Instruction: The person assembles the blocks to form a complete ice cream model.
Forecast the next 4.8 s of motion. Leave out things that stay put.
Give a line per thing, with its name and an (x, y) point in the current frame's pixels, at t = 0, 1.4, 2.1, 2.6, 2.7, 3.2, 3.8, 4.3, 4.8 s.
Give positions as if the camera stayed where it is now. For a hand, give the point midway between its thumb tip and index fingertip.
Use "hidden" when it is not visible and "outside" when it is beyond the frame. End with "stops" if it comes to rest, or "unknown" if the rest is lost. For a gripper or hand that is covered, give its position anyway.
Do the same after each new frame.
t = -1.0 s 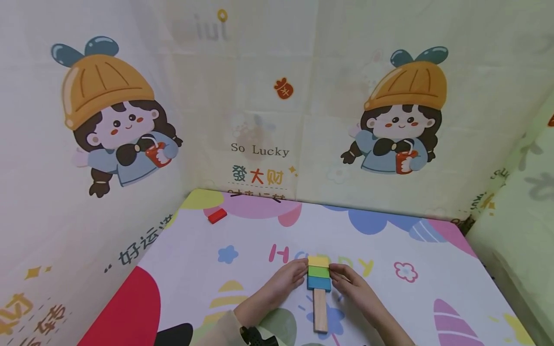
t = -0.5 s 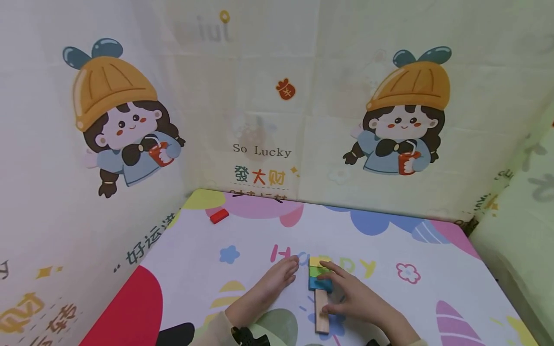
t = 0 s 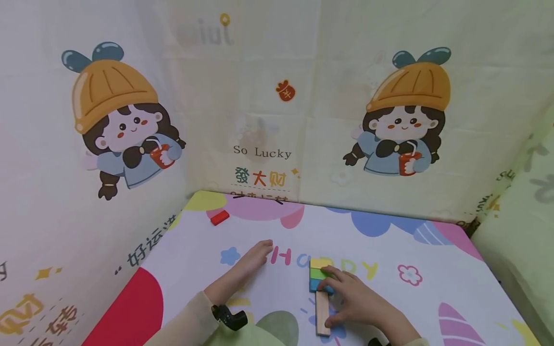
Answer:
red wooden block: (220, 217) (221, 218) (226, 218) (237, 220) (240, 220) (252, 223) (271, 227) (284, 229) (296, 233)
left hand: (272, 247) (221, 228) (226, 231) (235, 234) (238, 234) (251, 237) (270, 242) (283, 245) (293, 247)

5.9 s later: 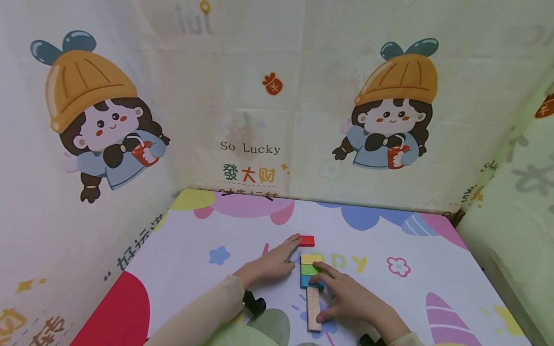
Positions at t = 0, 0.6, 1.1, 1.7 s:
right hand: (311, 304) (329, 247) (326, 246) (331, 252)

